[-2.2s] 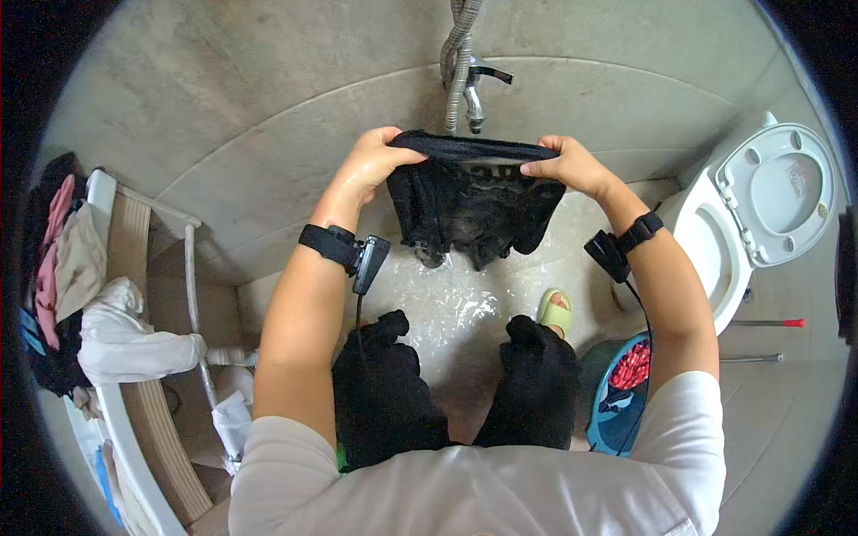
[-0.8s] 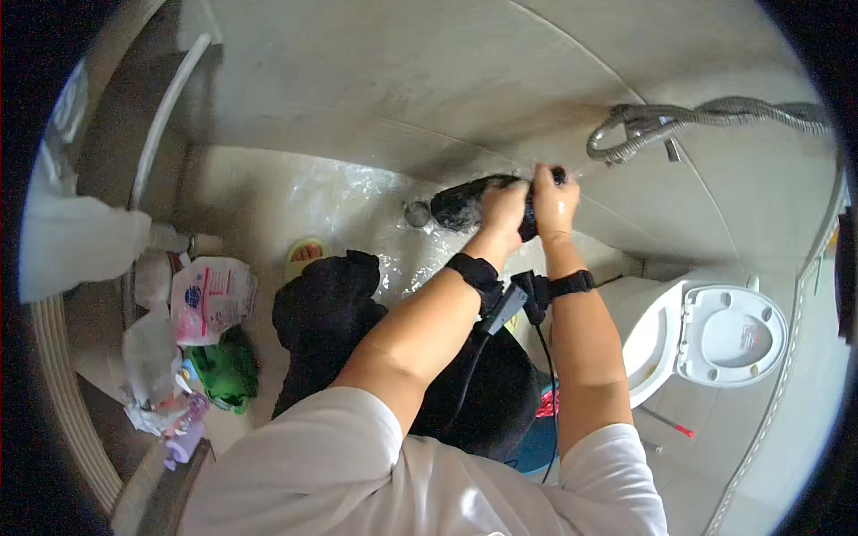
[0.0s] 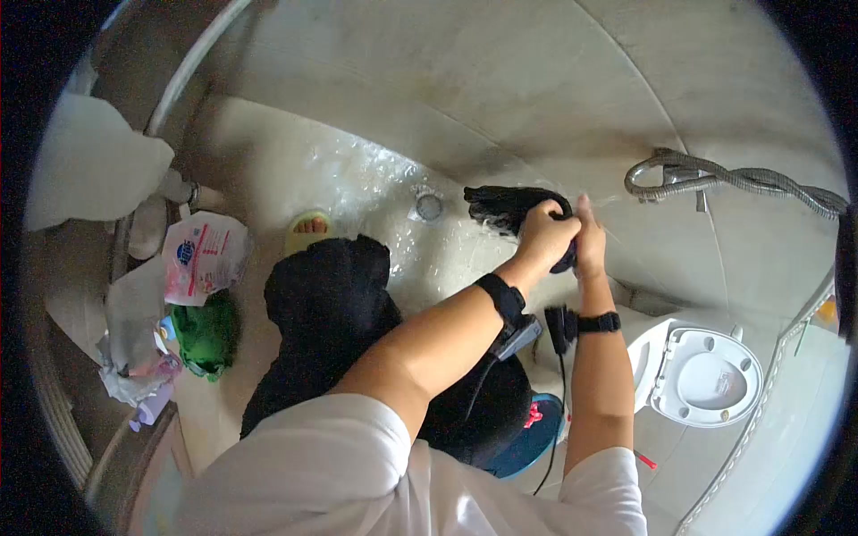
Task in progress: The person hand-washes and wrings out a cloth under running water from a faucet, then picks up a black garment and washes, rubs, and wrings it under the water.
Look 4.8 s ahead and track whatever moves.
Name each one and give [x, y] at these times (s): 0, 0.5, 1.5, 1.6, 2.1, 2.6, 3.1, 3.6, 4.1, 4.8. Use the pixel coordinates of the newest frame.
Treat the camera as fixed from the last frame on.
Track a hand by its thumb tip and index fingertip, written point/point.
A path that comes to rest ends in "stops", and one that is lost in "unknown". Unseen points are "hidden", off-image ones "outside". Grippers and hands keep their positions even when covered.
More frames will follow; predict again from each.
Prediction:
black wet garment: [523, 214] [554, 219] [538, 227] [547, 229] [537, 228] [558, 226] [573, 226] [545, 216] [527, 236] [554, 239]
left hand: [572, 221]/[564, 224] [572, 227]/[575, 259] [551, 188]/[556, 193] [559, 198]/[559, 203] [551, 176]/[555, 200] [571, 227]/[559, 223] [574, 200]/[571, 194] [532, 158]/[555, 188] [573, 210]/[572, 218] [569, 208]/[563, 220]
right hand: [586, 191]/[568, 209] [581, 226]/[569, 218] [553, 192]/[559, 191] [564, 197]/[561, 200] [534, 228]/[540, 210] [592, 206]/[557, 200] [615, 189]/[609, 182] [547, 217]/[551, 202] [575, 195]/[568, 198] [579, 195]/[574, 200]

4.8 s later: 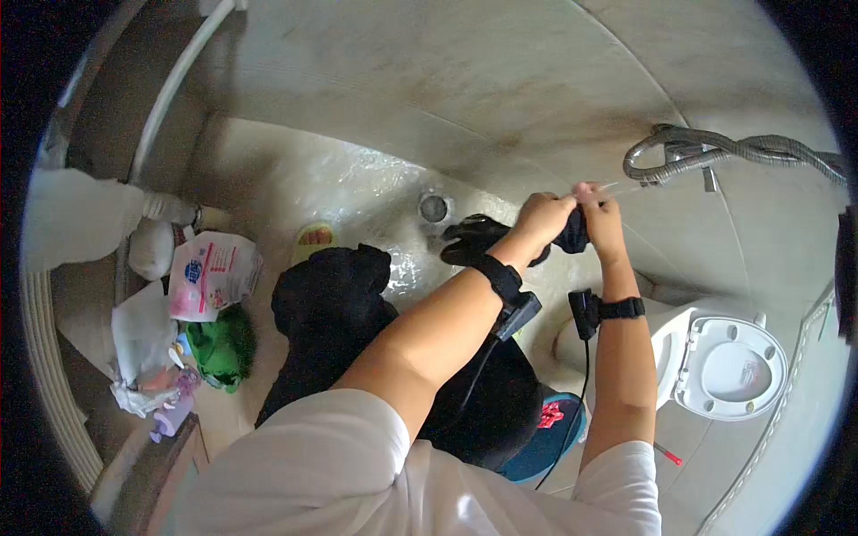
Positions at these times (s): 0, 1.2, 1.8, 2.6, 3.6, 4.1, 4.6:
black wet garment: [556, 233] [533, 205] [555, 239] [565, 210] [551, 228] stops
left hand: [570, 199]/[565, 213] [530, 152]/[550, 177] [578, 200]/[571, 204] [540, 143]/[555, 164] [564, 167]/[568, 180] [561, 177]/[563, 187] [570, 163]/[573, 187]
right hand: [579, 184]/[575, 190] [524, 203]/[532, 189] [582, 207]/[580, 182] [607, 187]/[615, 170] [576, 195]/[568, 186] [574, 175]/[572, 182] [572, 206]/[580, 195]

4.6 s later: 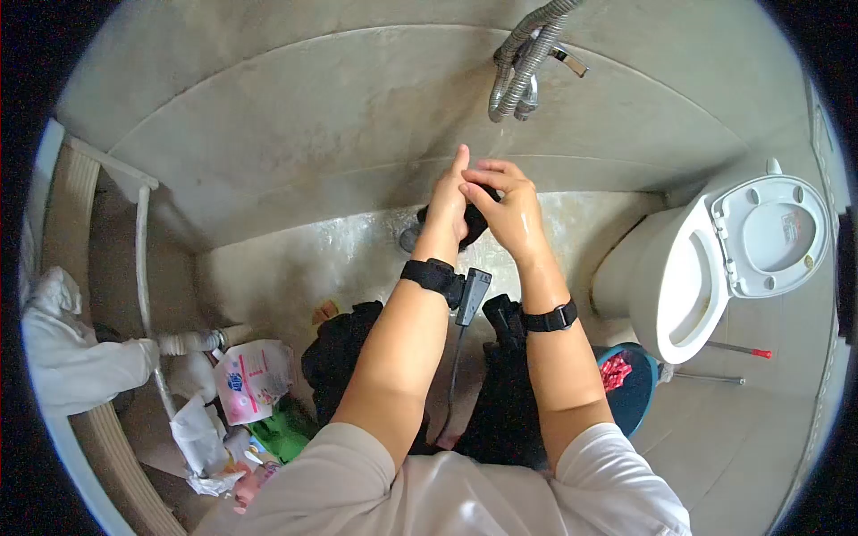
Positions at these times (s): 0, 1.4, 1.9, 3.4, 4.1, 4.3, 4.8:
black wet garment: [473, 217] [454, 210] [471, 205] [496, 169] [507, 169] [480, 176] [486, 191]
left hand: [459, 143]/[482, 160] [443, 143]/[448, 148] [436, 140]/[464, 145] [460, 122]/[464, 124] [508, 182]/[496, 147] [459, 130]/[478, 135] [469, 147]/[484, 149]
right hand: [470, 182]/[475, 167] [512, 166]/[504, 152] [479, 175]/[479, 148] [537, 142]/[523, 151] [556, 137]/[546, 120] [517, 143]/[512, 133] [473, 134]/[474, 129]

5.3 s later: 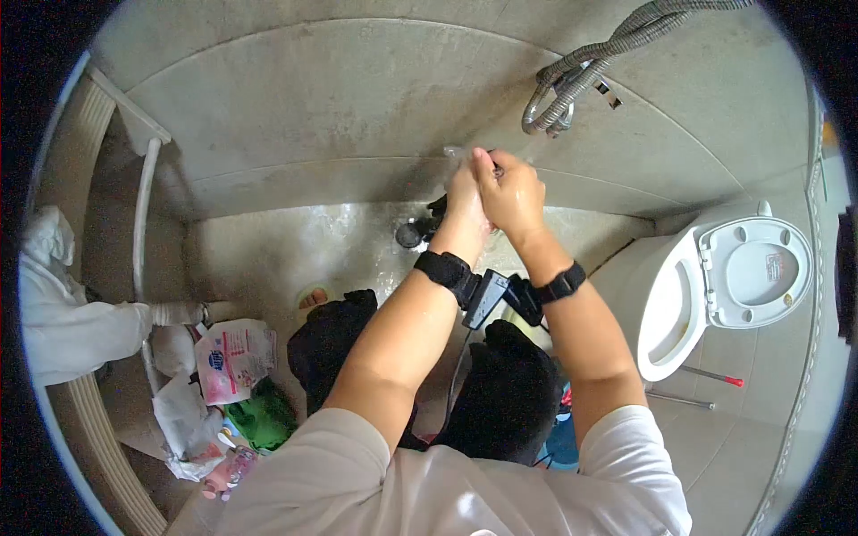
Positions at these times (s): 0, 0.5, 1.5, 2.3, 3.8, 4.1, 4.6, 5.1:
black wet garment: [485, 185] [483, 185] [489, 209] [482, 205] [505, 211] [500, 209] [477, 215] [499, 203]
left hand: [475, 142]/[494, 154] [455, 118]/[472, 127] [476, 154]/[499, 168] [544, 208]/[529, 199] [500, 170]/[502, 172] [483, 158]/[497, 164] [464, 159]/[480, 160] [497, 162]/[492, 163]
right hand: [477, 152]/[484, 163] [499, 223]/[519, 199] [486, 197]/[485, 171] [513, 152]/[500, 193] [523, 164]/[501, 170] [525, 158]/[511, 159] [469, 158]/[476, 157] [524, 170]/[520, 178]

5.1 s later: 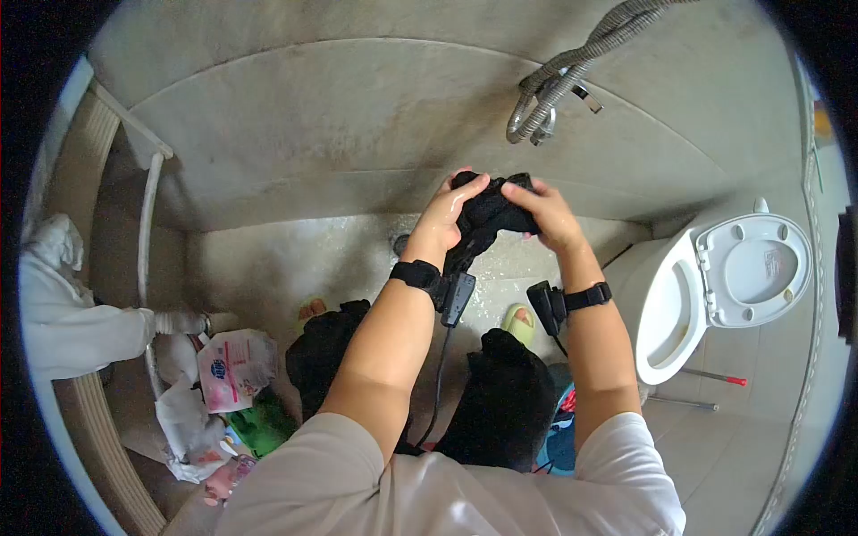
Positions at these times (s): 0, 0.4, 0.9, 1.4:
black wet garment: [488, 212] [555, 173] [497, 203] [505, 190]
left hand: [485, 172]/[482, 173] [519, 245]/[507, 204] [504, 209]/[497, 194] [502, 199]/[493, 163]
right hand: [510, 178]/[509, 186] [615, 130]/[595, 127] [505, 212]/[517, 183] [517, 189]/[524, 158]

